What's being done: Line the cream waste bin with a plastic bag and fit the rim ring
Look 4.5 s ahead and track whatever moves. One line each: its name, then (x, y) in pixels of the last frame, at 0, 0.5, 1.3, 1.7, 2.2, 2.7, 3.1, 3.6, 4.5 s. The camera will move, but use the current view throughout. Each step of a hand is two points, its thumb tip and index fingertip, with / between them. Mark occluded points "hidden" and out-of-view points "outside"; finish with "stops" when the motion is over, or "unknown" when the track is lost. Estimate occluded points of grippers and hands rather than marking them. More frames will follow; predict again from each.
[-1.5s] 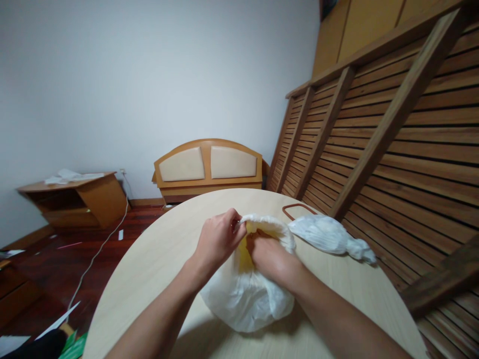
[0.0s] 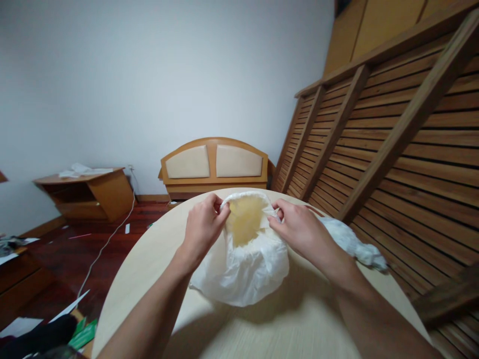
cream waste bin: (246, 239) (246, 248) (248, 255) (253, 246) (252, 242) (249, 249) (248, 251) (250, 242) (248, 258)
white plastic bin liner: (242, 262) (242, 278) (244, 283) (250, 270) (250, 262) (246, 269) (245, 273) (247, 270) (255, 281)
left hand: (227, 204)/(223, 211) (237, 213)/(236, 204) (246, 219)/(248, 212) (233, 218)/(237, 212) (237, 211)/(236, 202) (239, 211)/(241, 210) (242, 214)/(244, 212) (232, 209)/(234, 209) (240, 215)/(244, 214)
right hand: (273, 217)/(270, 215) (268, 222)/(263, 217) (265, 214)/(257, 211) (271, 208)/(264, 203) (273, 206)/(267, 203) (264, 211)/(258, 201) (259, 214)/(252, 208) (265, 207)/(262, 195) (256, 218)/(248, 215)

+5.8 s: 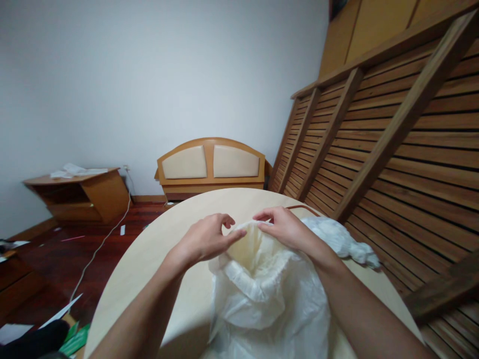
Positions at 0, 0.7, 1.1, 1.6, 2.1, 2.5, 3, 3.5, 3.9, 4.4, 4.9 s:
cream waste bin: (251, 274) (246, 277) (243, 280) (244, 280) (244, 281) (244, 281) (243, 281) (243, 286) (241, 287) (250, 271) (258, 270)
white plastic bin liner: (260, 299) (253, 298) (246, 300) (246, 301) (246, 301) (246, 301) (246, 301) (246, 305) (244, 306) (249, 292) (250, 289)
left hand: (245, 232)/(236, 229) (235, 231)/(238, 220) (241, 229)/(240, 232) (239, 229)/(239, 232) (235, 228)/(237, 232) (236, 228)/(239, 228) (236, 232)/(242, 232) (231, 236)/(239, 236) (245, 238)/(243, 234) (241, 224)/(241, 224) (245, 221)/(245, 221)
right hand: (258, 224)/(251, 220) (260, 235)/(258, 232) (253, 233)/(252, 232) (251, 230)/(247, 234) (256, 232)/(242, 229) (255, 232)/(255, 236) (259, 235)/(249, 236) (259, 239)/(250, 240) (249, 236)/(255, 243) (258, 229)/(251, 223) (271, 223)/(259, 210)

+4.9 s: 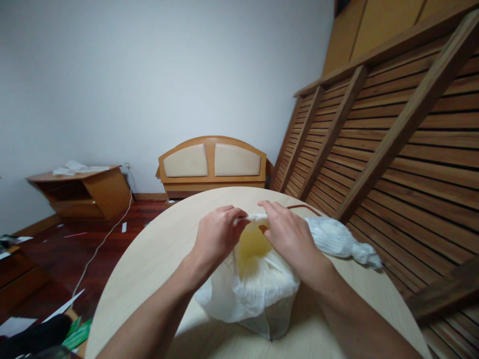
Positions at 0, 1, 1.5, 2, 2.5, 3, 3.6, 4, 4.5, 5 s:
cream waste bin: (258, 269) (255, 278) (257, 280) (255, 280) (248, 266) (244, 249) (247, 248) (244, 256) (245, 259) (247, 262)
white plastic bin liner: (250, 288) (250, 292) (252, 294) (251, 294) (245, 284) (239, 271) (246, 273) (248, 279) (250, 285) (253, 289)
left hand: (246, 220)/(246, 219) (249, 223)/(251, 224) (251, 225)/(251, 226) (250, 222)/(249, 223) (241, 216)/(240, 218) (229, 207)/(227, 211) (229, 209)/(227, 213) (230, 215)/(226, 221) (234, 220)/(228, 205) (229, 236)/(218, 201)

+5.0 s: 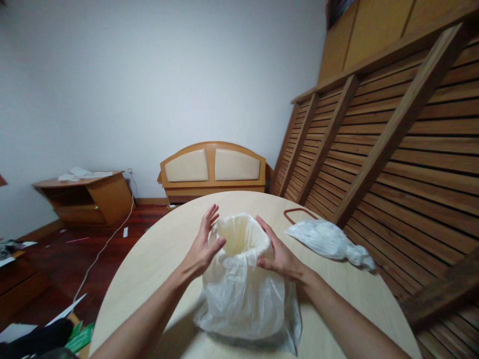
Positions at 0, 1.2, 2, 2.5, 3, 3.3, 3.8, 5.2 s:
cream waste bin: (242, 261) (238, 256) stops
brown rim ring: (301, 216) (301, 216) (301, 216) (301, 216) (301, 216) (301, 216) (301, 216) (259, 196)
left hand: (225, 237)/(216, 205) (239, 262)/(214, 224) (224, 256)/(221, 231) (224, 257)/(228, 246) (224, 260)/(227, 243) (232, 267)/(215, 223) (232, 268)/(221, 229) (222, 258)/(230, 254)
right hand: (255, 265)/(256, 217) (244, 265)/(252, 217) (242, 217)/(236, 212) (217, 223)/(216, 223) (235, 197)/(226, 214) (250, 207)/(234, 213) (267, 219)/(259, 220) (262, 204)/(254, 200)

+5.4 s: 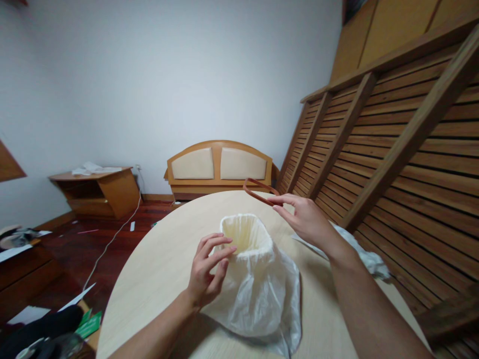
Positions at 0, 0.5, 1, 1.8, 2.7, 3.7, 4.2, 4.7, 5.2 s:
white plastic bin liner: (254, 286) (251, 283) (244, 280) stops
brown rim ring: (263, 192) (261, 194) (250, 210) (250, 229) (250, 234) (247, 236) stops
left hand: (224, 259)/(237, 251) (242, 217)/(240, 219) (228, 194)/(231, 203) (227, 210)/(229, 212) (227, 216)/(230, 221) (228, 218)/(231, 221) (228, 217)/(229, 221) (231, 215)/(231, 220) (242, 211)/(247, 219)
right hand: (274, 205)/(265, 201) (276, 209)/(266, 206) (267, 227)/(257, 226) (261, 211)/(261, 207) (259, 221)/(256, 221) (241, 242)/(241, 213) (243, 264)/(239, 215) stops

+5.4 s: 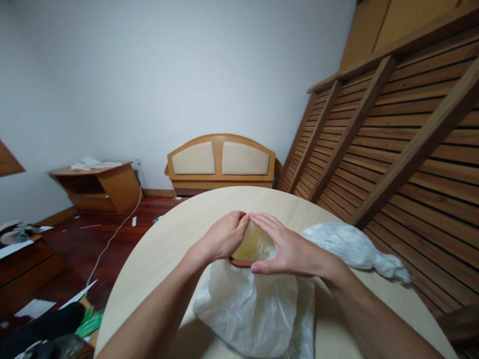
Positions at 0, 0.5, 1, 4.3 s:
cream waste bin: (253, 258) (256, 257) (258, 253) (257, 241)
white plastic bin liner: (255, 298) (260, 293) (261, 282) (262, 262)
brown rim ring: (254, 242) (257, 237) (257, 226) (257, 219)
left hand: (250, 215)/(252, 220) (261, 222)/(252, 203) (260, 235)/(250, 204) (252, 277)/(231, 222)
right hand: (250, 274)/(243, 216) (257, 265)/(255, 210) (257, 246)/(262, 202) unknown

